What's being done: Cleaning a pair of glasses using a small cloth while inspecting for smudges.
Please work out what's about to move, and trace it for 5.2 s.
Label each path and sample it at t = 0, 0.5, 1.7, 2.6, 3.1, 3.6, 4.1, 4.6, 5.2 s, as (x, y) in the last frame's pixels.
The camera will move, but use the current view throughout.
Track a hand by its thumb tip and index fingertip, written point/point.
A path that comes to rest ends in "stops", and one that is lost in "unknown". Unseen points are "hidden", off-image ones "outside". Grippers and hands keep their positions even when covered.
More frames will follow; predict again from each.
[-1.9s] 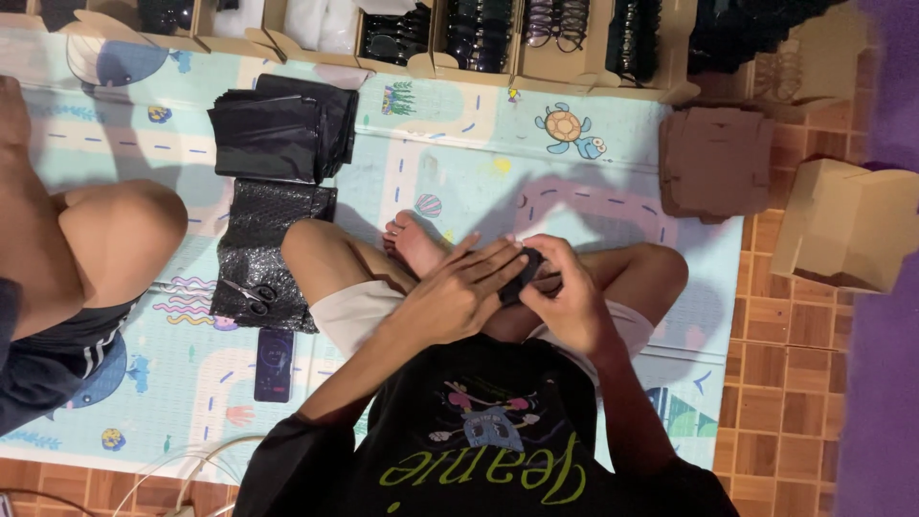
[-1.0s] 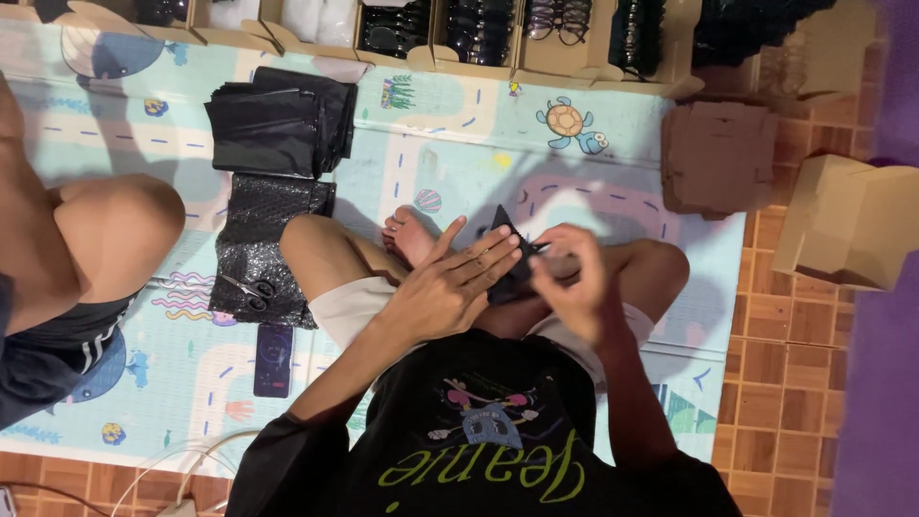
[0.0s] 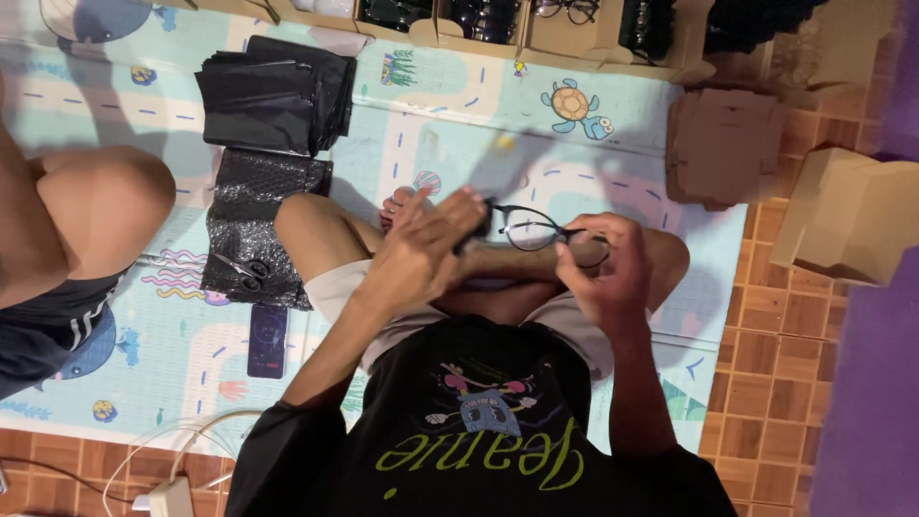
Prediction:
black-framed glasses: (554, 234) (531, 250) (561, 239) (552, 241) (563, 235) (572, 222) (530, 254) (532, 231) (547, 221)
small black cleaning cloth: (478, 224) (503, 243) (527, 236) (528, 216) (529, 227) (453, 199) (499, 236) (499, 212) (515, 200)
left hand: (447, 255)/(475, 207) (488, 224)/(465, 254) (491, 270)/(516, 229) (503, 260)/(530, 212) (494, 267)/(526, 224) (429, 214)/(442, 238) (474, 273)/(498, 232) (478, 247)/(487, 212) (497, 239)/(506, 194)
right hand: (557, 250)/(589, 222) (531, 266)/(540, 240) (551, 251)/(583, 223) (538, 247)/(565, 230) (555, 242)/(587, 225) (573, 235)/(605, 224) (521, 261)/(545, 246) (520, 237)/(542, 220) (533, 229)/(555, 217)

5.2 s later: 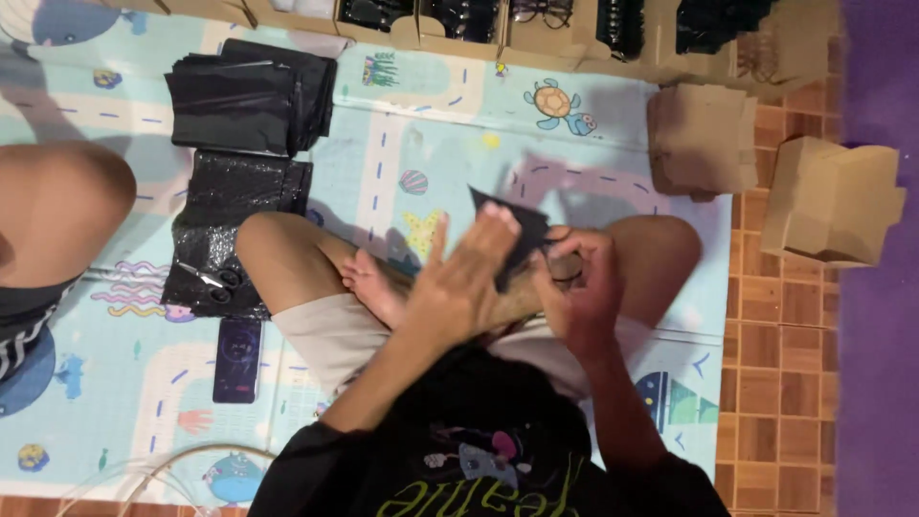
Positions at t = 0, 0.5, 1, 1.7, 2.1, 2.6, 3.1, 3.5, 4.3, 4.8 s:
black-framed glasses: (553, 251) (548, 222) (520, 192) (519, 192) (523, 192) (508, 190) (518, 188) (522, 189) (535, 186) (537, 187)
small black cleaning cloth: (517, 228) (515, 213) (470, 182) (495, 174) (501, 186) (481, 178) (499, 190) (486, 189) (458, 167) (508, 181)
left hand: (496, 273)/(507, 223) (506, 261)/(512, 208) (444, 192)/(460, 204) (474, 185)/(487, 185) (479, 192)/(488, 191) (457, 183)/(471, 182) (479, 192)/(493, 196) (461, 191)/(464, 204) (466, 190)/(459, 169) (507, 217)/(504, 180)
right hand: (536, 260)/(564, 248) (535, 223)/(556, 207) (519, 200)/(545, 194) (517, 199)/(542, 197) (521, 199)/(547, 194) (510, 199)/(533, 194) (522, 196)/(547, 182) (525, 196)/(556, 175) (536, 194)/(563, 178) (539, 194)/(569, 177)

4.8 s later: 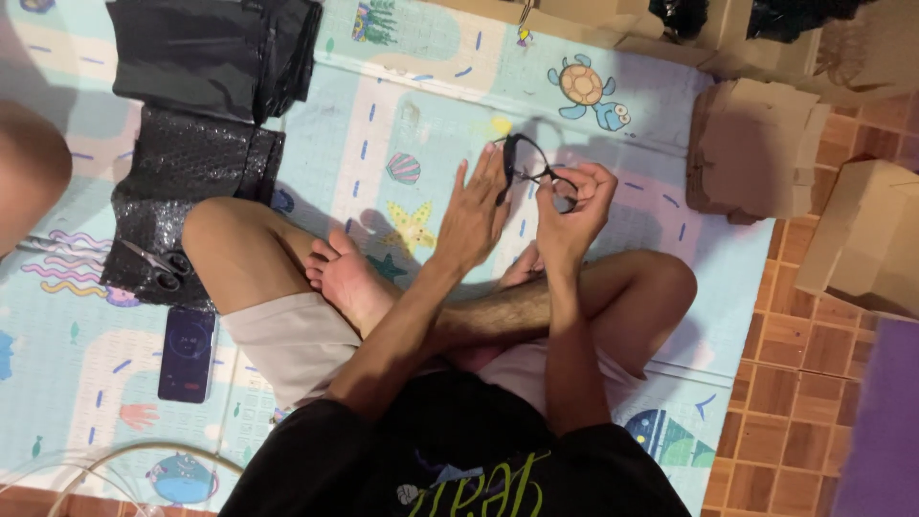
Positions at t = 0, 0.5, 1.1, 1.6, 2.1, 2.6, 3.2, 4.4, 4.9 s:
black-framed glasses: (543, 172) (540, 175) (554, 187) (555, 202) (546, 194) (510, 146) (492, 164) (525, 171) (537, 179)
small black cleaning cloth: (510, 161) (516, 159) (519, 177) (469, 163) (520, 209) (509, 177) (495, 183) (492, 154) (518, 158)
left hand: (504, 202)/(506, 159) (507, 204)/(521, 155) (511, 219)/(531, 176) (461, 173)/(454, 197) (518, 207)/(517, 225) (497, 182)/(497, 208) (493, 176)/(500, 188) (487, 187)/(491, 148) (527, 223)/(525, 157)
right hand: (544, 180)/(581, 166) (541, 183)/(574, 169) (551, 190)/(579, 167) (557, 206)/(585, 181) (553, 194)/(567, 166) (498, 208)/(531, 150) (494, 211)/(505, 165) (523, 197)/(538, 163) (535, 204)/(542, 169)

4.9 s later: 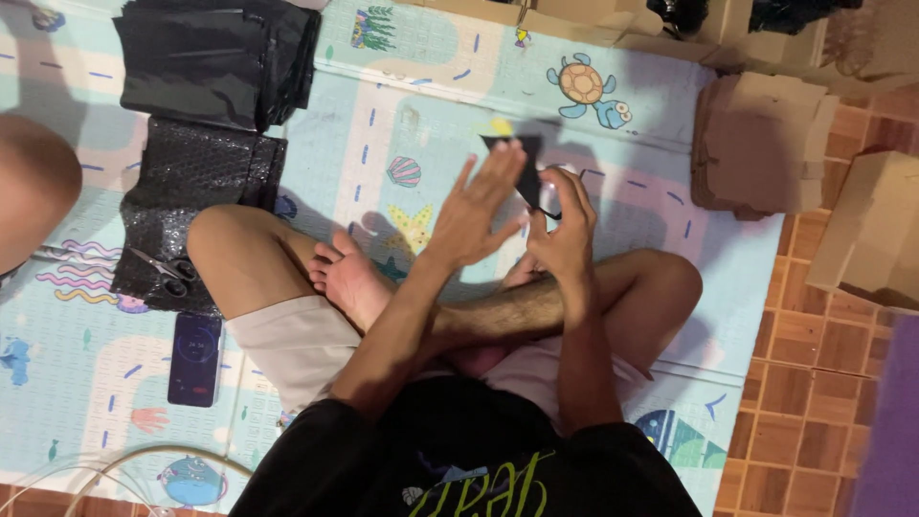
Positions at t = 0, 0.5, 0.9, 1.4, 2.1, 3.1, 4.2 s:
black-framed glasses: (541, 182) (541, 182) (536, 183) (537, 178) (513, 181) stops
small black cleaning cloth: (521, 162) (529, 169) (513, 153) (515, 167) (481, 159) (494, 155) (487, 152)
left hand: (532, 227)/(528, 161) (535, 229)/(529, 162) (521, 210)/(515, 151) (500, 196)/(520, 161) (463, 169)/(490, 164) (459, 163)/(507, 159) (439, 160)/(496, 150)
right hand: (540, 208)/(546, 173) (534, 210)/(549, 173) (529, 203)/(541, 170) (534, 202)/(550, 168) (510, 205)/(527, 169) (507, 202)/(529, 171) (503, 209)/(525, 175)

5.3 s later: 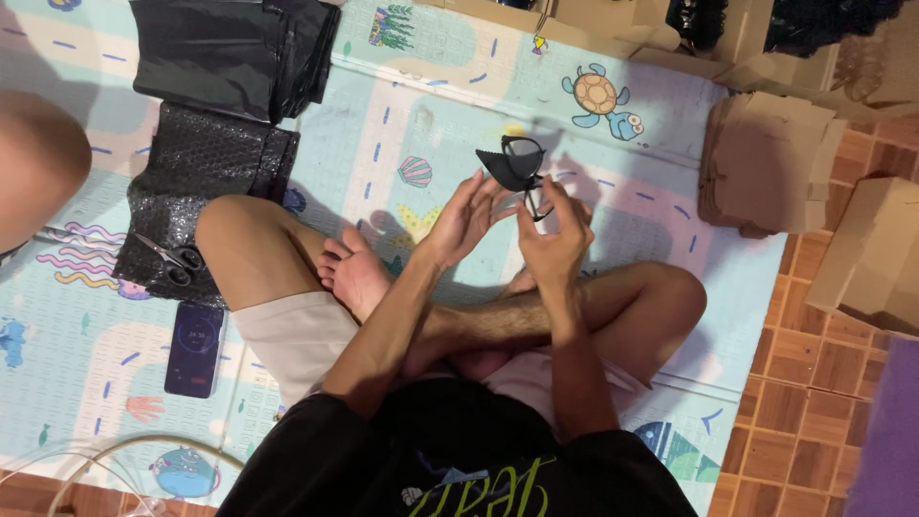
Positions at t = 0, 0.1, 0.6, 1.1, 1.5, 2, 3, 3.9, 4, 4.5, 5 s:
black-framed glasses: (530, 180) (536, 180) (516, 187) (519, 188) (535, 182) (526, 190) (542, 203) (580, 239) (578, 242) (568, 246) (575, 237)
small black cleaning cloth: (507, 167) (511, 172) (489, 159) (504, 164) (482, 160) (507, 160) (526, 163) (543, 250) (549, 254) (554, 262) (549, 251)
left hand: (475, 172)/(520, 169) (478, 173)/(517, 168) (450, 165)/(499, 156) (471, 168)/(512, 165) (481, 175)/(487, 178) (493, 190)/(504, 159) (525, 226)/(511, 158) (503, 256)/(537, 247) (509, 265)/(541, 253) (521, 279)/(550, 260) (525, 273)/(546, 246)
right hand: (521, 205)/(547, 177) (528, 205)/(554, 178) (512, 212)/(533, 180) (516, 211)/(536, 182) (528, 205)/(551, 182) (520, 211)/(541, 179) (536, 217)/(572, 185) (615, 237)/(598, 187) (613, 219)/(586, 189) (584, 246)/(563, 197) (602, 230)/(586, 188)

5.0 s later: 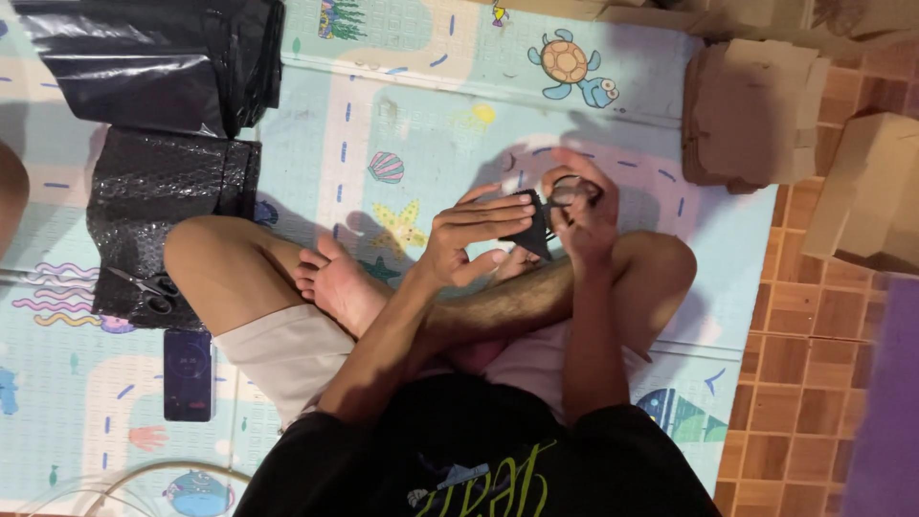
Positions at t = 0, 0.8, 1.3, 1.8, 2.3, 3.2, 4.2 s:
black-framed glasses: (554, 208) (526, 190) (525, 156) (494, 159) (521, 149) (509, 163) (512, 169)
small black cleaning cloth: (528, 227) (477, 177) (436, 150) (467, 144) (471, 159) (478, 129) (511, 151)
left hand: (505, 252)/(524, 222) (467, 173)/(482, 168) (413, 153)/(434, 147) (438, 153)/(470, 142) (465, 163)/(458, 152) (471, 159)/(473, 122) (524, 220)/(520, 150)
right hand: (581, 198)/(561, 155) (534, 219)/(544, 158) (523, 178)/(541, 154) (486, 184)/(504, 160) (509, 169)/(533, 151) (501, 185)/(513, 156) (507, 203)/(528, 161)

